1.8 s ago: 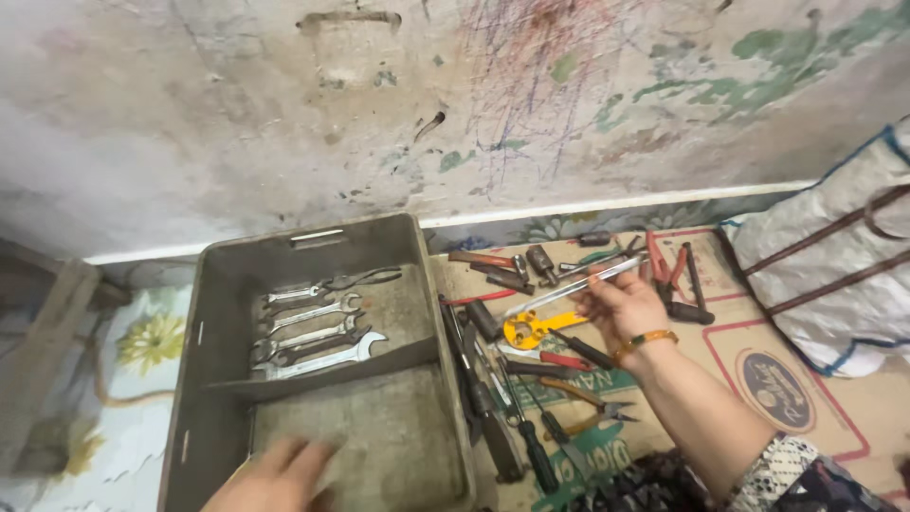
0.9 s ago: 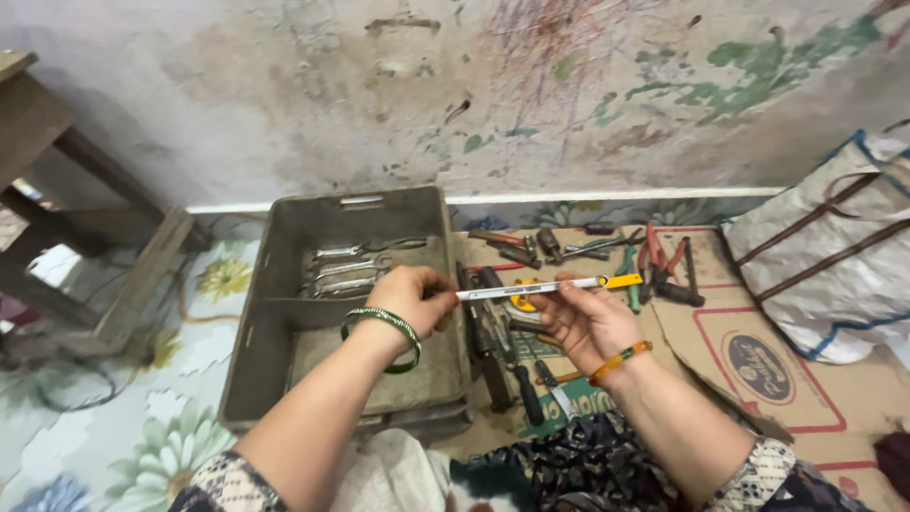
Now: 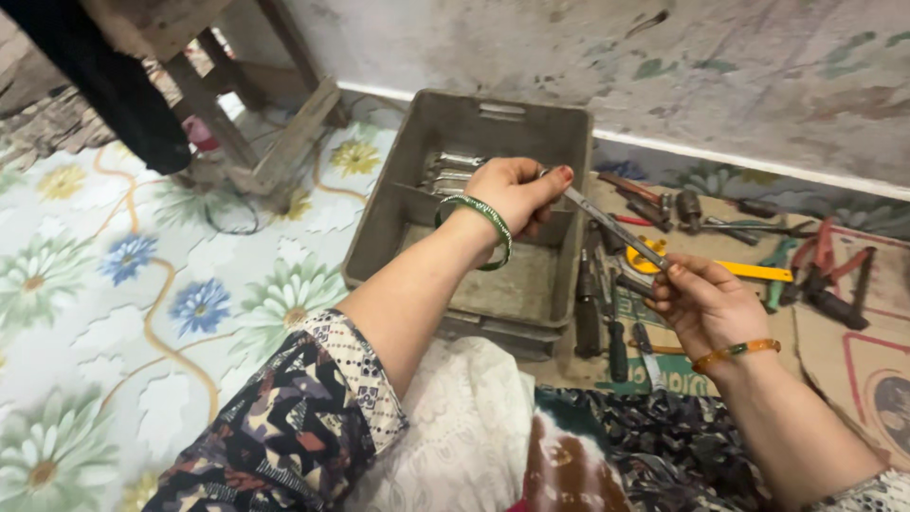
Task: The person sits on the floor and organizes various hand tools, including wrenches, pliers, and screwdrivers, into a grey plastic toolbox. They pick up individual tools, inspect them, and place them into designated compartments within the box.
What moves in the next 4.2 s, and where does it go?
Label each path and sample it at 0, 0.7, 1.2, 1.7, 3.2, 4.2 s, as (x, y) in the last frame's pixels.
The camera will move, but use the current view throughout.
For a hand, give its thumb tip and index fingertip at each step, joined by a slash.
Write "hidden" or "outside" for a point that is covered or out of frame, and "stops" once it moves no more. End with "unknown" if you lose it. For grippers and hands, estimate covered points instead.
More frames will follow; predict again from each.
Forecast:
slim silver ring spanner: (611, 226) (456, 207) (457, 188) (429, 231) (375, 248) (372, 232)
left hand: (568, 172)/(551, 202) (485, 206)/(483, 208) (477, 231)/(467, 220) (452, 253)/(447, 249) (372, 250)/(361, 253) (376, 251)/(365, 255)
right hand: (682, 269)/(675, 264) (494, 266)/(484, 260) (475, 234)/(471, 228) (444, 277)/(443, 270) (390, 293)/(399, 297) (381, 266)/(400, 276)

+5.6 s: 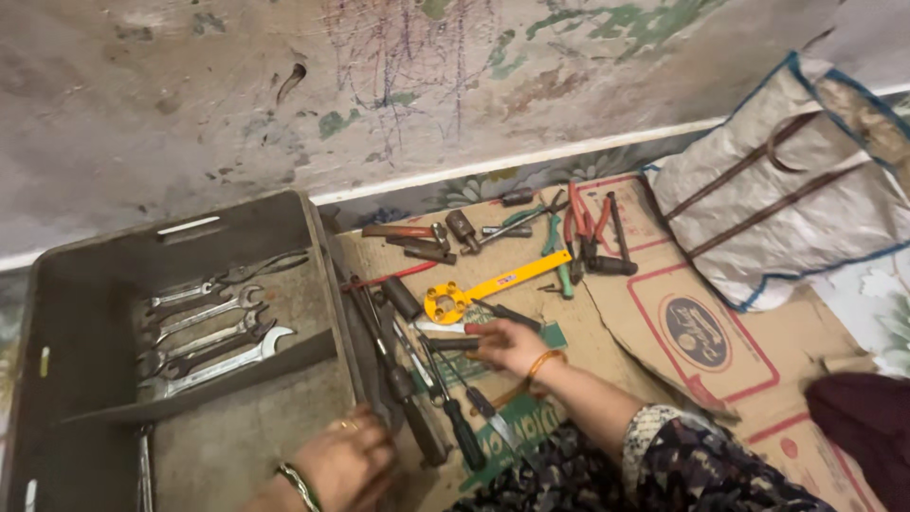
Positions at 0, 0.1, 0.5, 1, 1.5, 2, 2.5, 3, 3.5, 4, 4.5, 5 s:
slim silver ring spanner: (146, 476) (146, 476) (146, 476) (146, 476) (146, 476) (146, 476) (146, 476) (146, 476) (146, 476) (173, 486) (169, 456) (219, 433)
large chrome ring spanner: (415, 356) (415, 356) (415, 356) (415, 356) (415, 356) (415, 356) (415, 356) (428, 345) (442, 364) (450, 334) (437, 316) (422, 312)
yellow clutch holder tool: (498, 284) (498, 284) (505, 286) (507, 305) (520, 313) (516, 319) stops
left hand: (388, 480)/(387, 459) (398, 478)/(401, 456) (401, 457)/(409, 444) (394, 463)/(401, 452) (412, 479)/(424, 443) (411, 470)/(407, 447) (413, 473)/(408, 451) (415, 478)/(408, 455) (436, 420)/(445, 399) (179, 473)/(169, 476) (178, 474)/(181, 474) (213, 466)/(211, 466)
right hand: (481, 354)/(473, 333) (503, 323)/(503, 310) (539, 285)/(526, 266) (536, 319)/(526, 297) (583, 298)/(585, 281) (529, 337)/(530, 308) (444, 385)/(448, 358) (454, 359)/(458, 346) (474, 347)/(478, 357) (496, 361)/(501, 342) (487, 349)/(492, 333) (479, 349)/(476, 335)

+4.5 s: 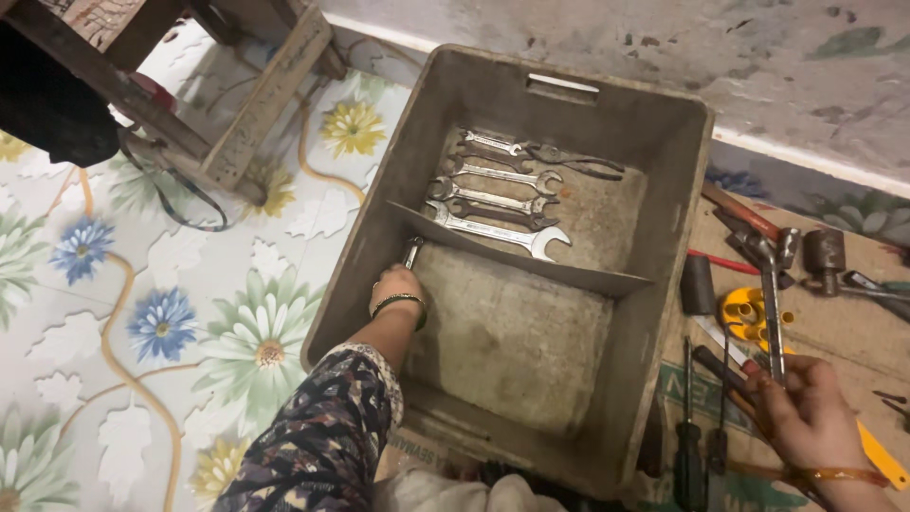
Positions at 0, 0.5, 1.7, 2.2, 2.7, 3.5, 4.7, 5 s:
slim silver ring spanner: (408, 259) (442, 267) (792, 406) (835, 444) (724, 391) (627, 294) (661, 253) (710, 260)
smaller steel ring spanner: hidden hidden (781, 395) (832, 453) (713, 395) (611, 274) (640, 240) (691, 252)
large chrome ring spanner: (772, 324) (804, 328) outside outside (784, 435) hidden (699, 369) (699, 369)
left hand: (401, 274)/(399, 274) (426, 286)/(420, 283) outside outside (816, 400)/(848, 371) (672, 250)/(706, 228) (704, 237)/(740, 213) (773, 259)/(807, 230)
right hand: (766, 384)/(779, 369) (791, 391)/(790, 372) outside outside (756, 456)/(755, 447) (694, 289)/(693, 288) (797, 343)/(789, 351) outside

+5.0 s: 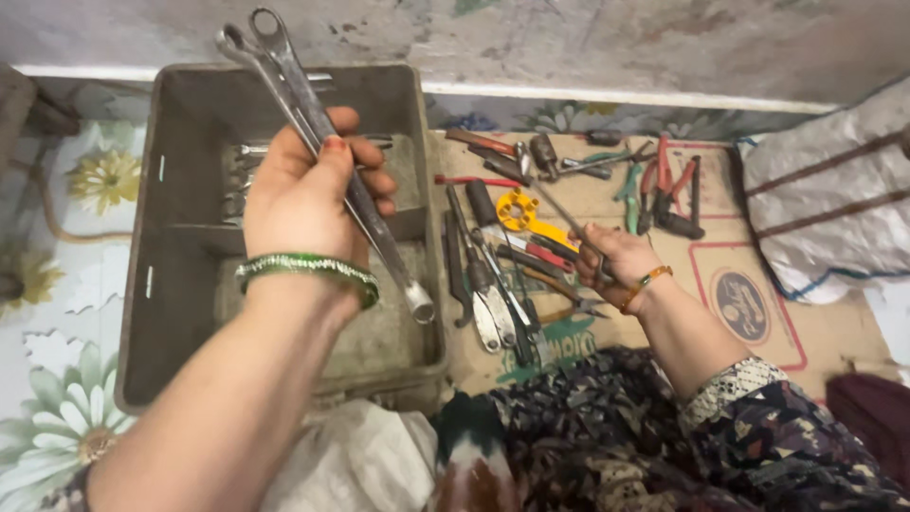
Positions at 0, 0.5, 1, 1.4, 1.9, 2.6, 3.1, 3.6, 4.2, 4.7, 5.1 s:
slim silver ring spanner: (344, 168) (482, 276) (493, 299) (497, 294) (498, 295) (517, 279) (515, 296) (515, 284) (497, 278) (397, 238) (400, 236)
smaller steel ring spanner: (321, 165) (465, 267) (473, 285) (475, 287) (478, 288) (482, 294) (500, 301) (498, 293) (481, 279) (378, 239) (382, 237)
chrome ring spanner with stamped lettering: (566, 219) (537, 212) (508, 279) (510, 284) (511, 279) (527, 260) (528, 270) (532, 260) (508, 259) (401, 211) (402, 210)
left hand: (342, 144)/(351, 122) (484, 225)/(495, 206) (500, 250)/(504, 223) (504, 252)/(509, 232) (505, 250)/(510, 230) (496, 251)/(505, 213) (521, 256)/(530, 223) (516, 257)/(525, 221) (502, 232)/(513, 216) (388, 192)/(388, 174) (387, 189)/(389, 175)
right hand: (589, 226)/(582, 243) (559, 290)/(549, 276) (525, 344)/(517, 323) (529, 343)/(510, 322) (523, 365)/(502, 332) (543, 334)/(524, 309) (541, 339)/(523, 321) (540, 336)/(526, 315) (516, 335)/(499, 317) (504, 302)/(510, 290) (499, 311)/(507, 303)

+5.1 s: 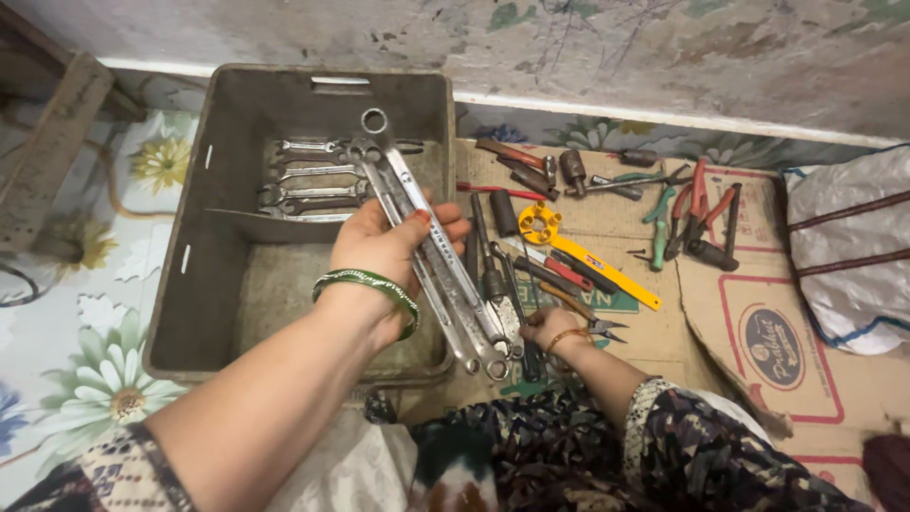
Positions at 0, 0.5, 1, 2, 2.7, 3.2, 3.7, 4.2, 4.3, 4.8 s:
slim silver ring spanner: (432, 260) (448, 281) (498, 324) (504, 332) (512, 333) (499, 337) (470, 365) (471, 354) (469, 345) (509, 341)
smaller steel ring spanner: (414, 260) (429, 281) (480, 314) (490, 326) (494, 326) (484, 336) (456, 365) (460, 347) (460, 343) (500, 342)
large chrome ring spanner: (516, 306) (532, 287) (544, 271) (546, 296) (548, 301) (532, 307) (497, 341) (507, 330) (534, 315) (545, 308)
chrome ring spanner with stamped lettering: (437, 235) (455, 256) (516, 308) (524, 317) (530, 320) (515, 324) (479, 360) (483, 340) (482, 332) (522, 340)
left hand: (424, 212)/(428, 197) (442, 226)/(445, 208) (510, 259)/(515, 244) (520, 269)/(525, 252) (522, 274)/(524, 258) (512, 283)/(514, 264) (488, 322)/(488, 306) (491, 310)/(487, 290) (492, 312)/(486, 294) (541, 321)/(523, 300)
right hand: (523, 332)/(533, 325) (540, 321)/(544, 313) (577, 362)/(562, 328) (588, 399)/(568, 357) (583, 376)/(558, 348) (541, 375)/(527, 343) (488, 410)/(473, 381) (501, 383)/(488, 366) (509, 374)/(504, 360) (509, 363)/(514, 339)

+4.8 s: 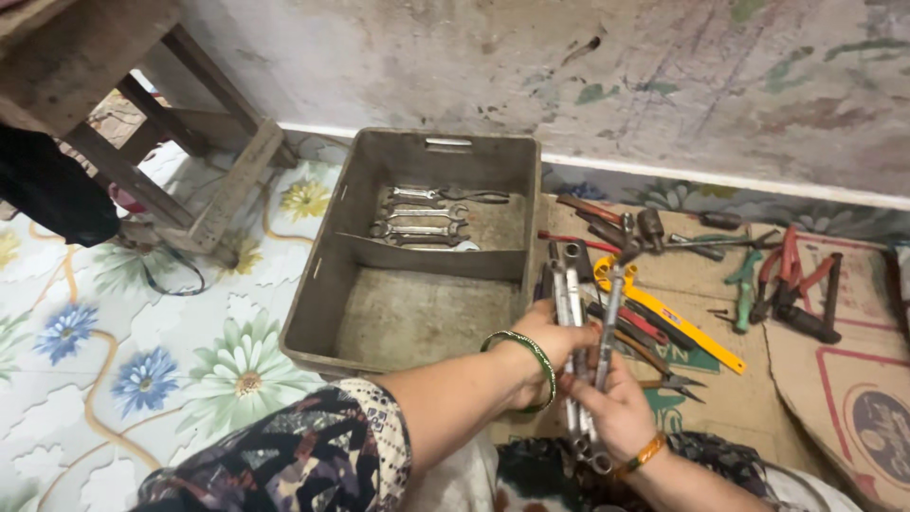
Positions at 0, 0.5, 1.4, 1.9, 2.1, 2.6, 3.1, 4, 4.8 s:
slim silver ring spanner: (572, 356) (631, 324) hidden hidden hidden hidden hidden (617, 330) (617, 330)
smaller steel ring spanner: (563, 356) (622, 324) hidden hidden hidden hidden hidden hidden hidden
large chrome ring spanner: (609, 334) (645, 319) (607, 324) (523, 296) (475, 257) (408, 290) (389, 287) (408, 267) (408, 267)
chrome ring spanner with stamped lettering: (583, 356) (639, 324) hidden hidden hidden hidden hidden (635, 329) (635, 329)
left hand: (599, 333)/(585, 318) (584, 444)/(593, 380) (556, 317)/(538, 252) (476, 239)/(478, 228) (415, 207)/(417, 200) (366, 290)/(365, 290) (381, 350)/(389, 295) (393, 310)/(399, 270) (545, 400)/(590, 327)
right hand: (571, 379)/(578, 360) (633, 363)/(654, 346) (624, 354)/(594, 329) (580, 359)/(561, 318) (525, 306)/(516, 273) (447, 296)/(441, 287) (439, 297)/(426, 292) (483, 354)/(470, 333) (683, 378)/(683, 372)

